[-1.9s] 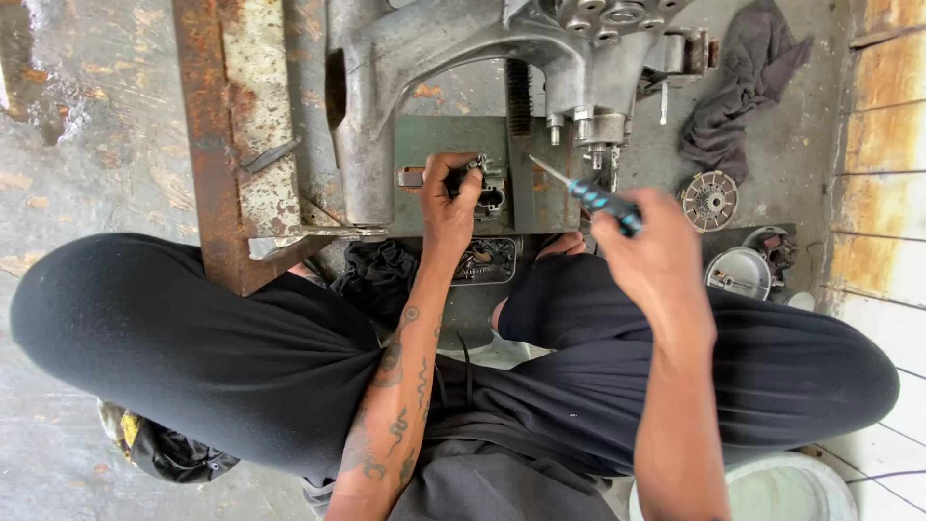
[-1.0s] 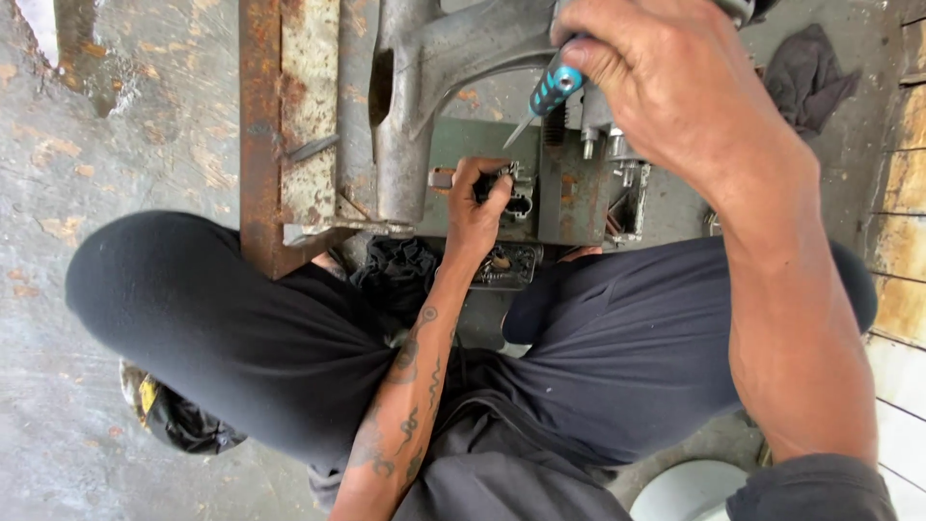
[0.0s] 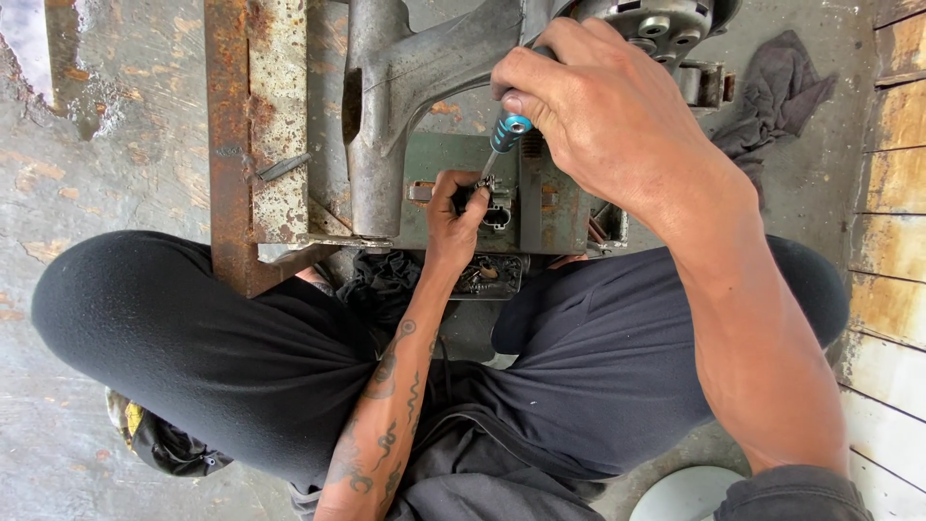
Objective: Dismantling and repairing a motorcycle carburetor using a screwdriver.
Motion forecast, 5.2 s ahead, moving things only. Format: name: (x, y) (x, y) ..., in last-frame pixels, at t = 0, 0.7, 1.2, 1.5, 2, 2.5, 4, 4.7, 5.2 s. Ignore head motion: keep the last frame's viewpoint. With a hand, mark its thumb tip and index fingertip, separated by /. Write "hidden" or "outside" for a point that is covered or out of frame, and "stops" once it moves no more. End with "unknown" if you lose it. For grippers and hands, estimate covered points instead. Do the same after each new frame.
right hand: (515, 106)/(507, 81) (514, 106)/(506, 84) (516, 105)/(508, 87) (518, 107)/(511, 88) (518, 103)/(520, 53) (508, 108)/(496, 19) (468, 131)/(478, 62) (485, 115)/(502, 63) (480, 124)/(532, 78)

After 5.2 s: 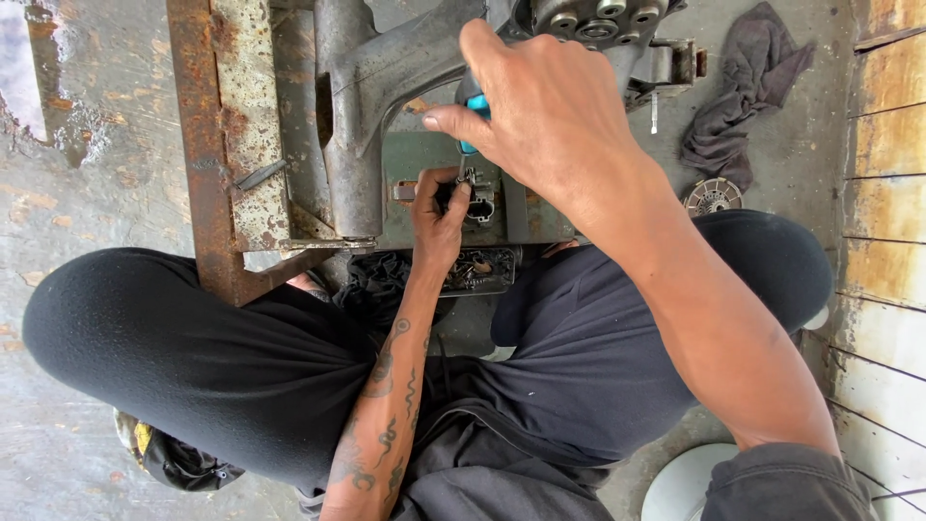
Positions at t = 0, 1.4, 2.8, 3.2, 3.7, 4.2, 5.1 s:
right hand: (441, 121)/(489, 71) (445, 112)/(479, 66) (450, 109)/(480, 74) (446, 127)/(481, 79) (439, 101)/(485, 72) (450, 95)/(464, 58) (438, 132)/(453, 77)

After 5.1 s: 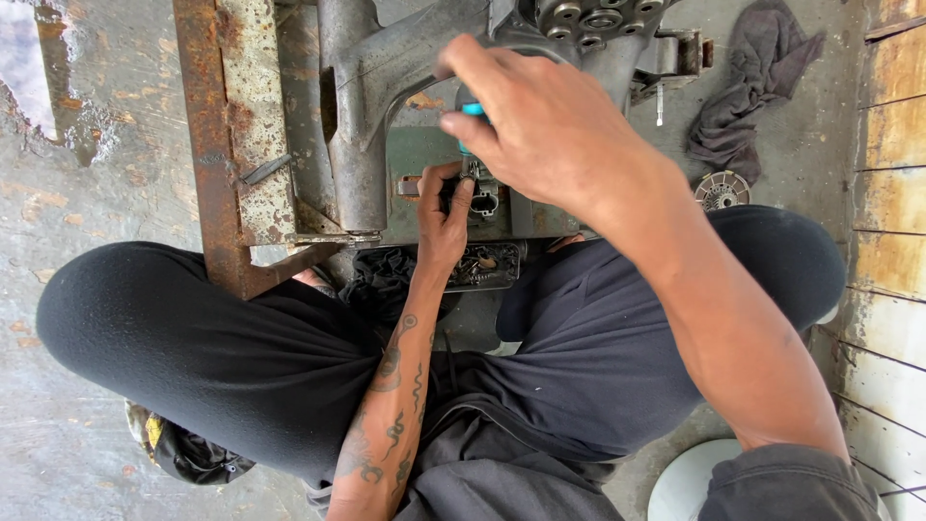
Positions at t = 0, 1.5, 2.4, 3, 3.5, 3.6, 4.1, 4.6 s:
blue and black screwdriver: (470, 123) (471, 105) (463, 109) (537, 107) (577, 214) (573, 210) (555, 201) (563, 180)
right hand: (444, 124)/(459, 69) (446, 111)/(482, 73) (444, 108)/(470, 43) (523, 85)/(567, 61) (594, 235)/(600, 223) (582, 232)/(590, 220) (549, 224)/(566, 202) (497, 178)/(494, 169)

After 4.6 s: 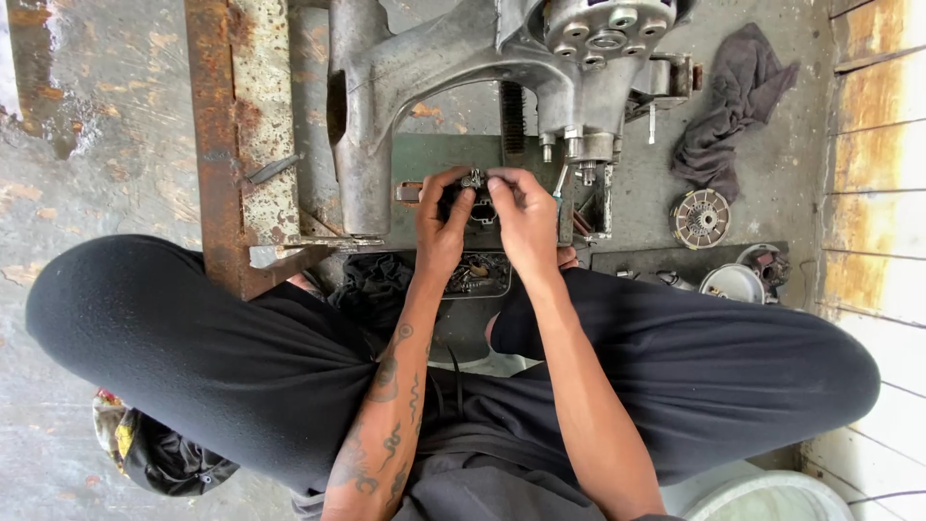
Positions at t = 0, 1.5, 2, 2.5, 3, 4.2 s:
blue and black screwdriver: (558, 188) (558, 188) (558, 188) (551, 213) (556, 234) (484, 145)
right hand: (493, 185)/(489, 176) (482, 178)/(478, 184) (484, 182)/(478, 183) (521, 231)/(570, 213) (557, 254)/(567, 244) (503, 138)/(470, 111)

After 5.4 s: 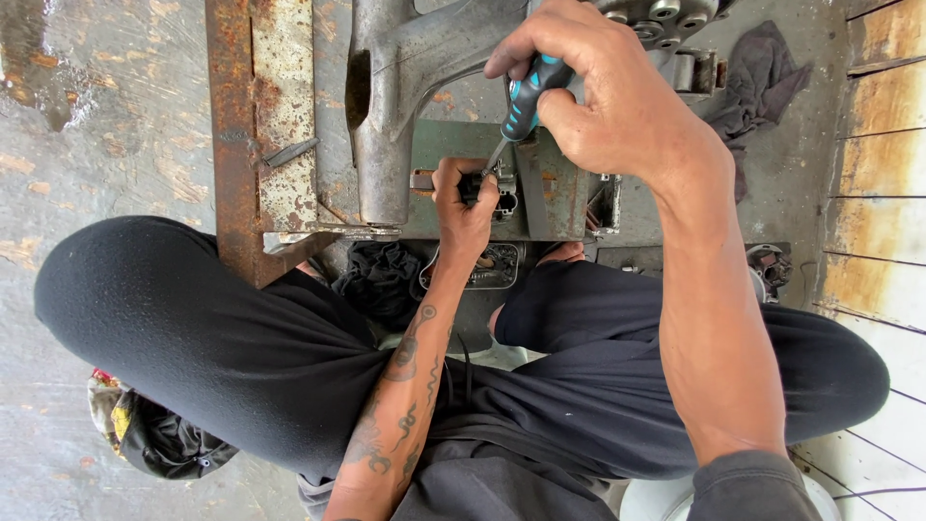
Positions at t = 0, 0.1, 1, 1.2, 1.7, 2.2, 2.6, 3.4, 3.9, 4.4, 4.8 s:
blue and black screwdriver: (521, 113) (520, 111) (520, 126) (526, 110) (522, 109) (531, 115) (646, 142) (561, 196) (569, 195) (578, 194) (582, 193)
grey metal carburetor: (496, 192) (496, 192) (496, 192) (496, 191) (499, 189) (495, 190) (496, 192) (494, 186) (496, 185) (498, 200) (497, 216)
left hand: (492, 179)/(484, 173) (491, 179)/(484, 171) (490, 180)/(482, 171) (491, 180)/(483, 168) (492, 178)/(482, 168) (492, 180)/(486, 163) (499, 181)/(496, 154) (504, 183)/(493, 156) (519, 203)/(494, 154) (527, 223)/(490, 163) (528, 227)/(473, 174)
right hand: (562, 94)/(506, 79) (554, 96)/(505, 78) (502, 106)/(532, 68) (509, 101)/(550, 70) (502, 102)/(530, 61) (521, 78)/(553, 45) (687, 130)/(697, 118) (580, 218)/(585, 209) (569, 219)/(594, 215) (566, 226)/(581, 210) (539, 227)/(505, 214)

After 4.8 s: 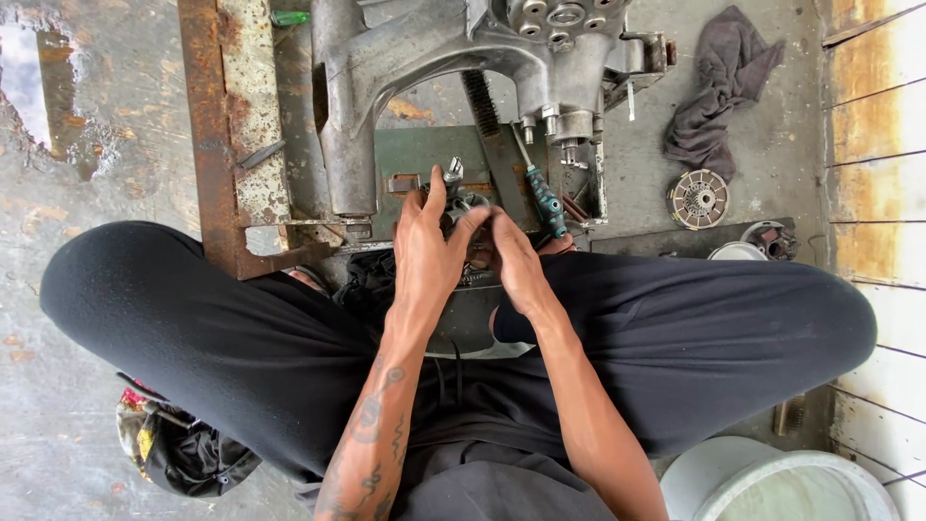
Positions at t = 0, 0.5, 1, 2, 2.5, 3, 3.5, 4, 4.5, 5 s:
grey metal carburetor: (463, 207) (474, 220) (459, 242) (448, 275) (436, 284) (439, 272) (445, 276) (456, 273) (465, 250) (467, 267)
left hand: (484, 209)/(431, 168) (426, 188)/(412, 162) (437, 205)/(446, 177) (450, 223)/(473, 228) (448, 227)/(474, 238) (441, 217)/(480, 217) (452, 223)/(485, 225) (454, 224)/(475, 215) (457, 212)/(464, 191) (456, 220)/(464, 210)
right hand: (507, 214)/(479, 209) (484, 235)/(490, 199) (481, 258)/(488, 218) (493, 238)/(490, 227) (488, 252)/(495, 248) (492, 234)/(489, 226) (491, 238)/(497, 235) (502, 229)/(506, 214) (487, 236)/(481, 212) (475, 252)/(485, 222)

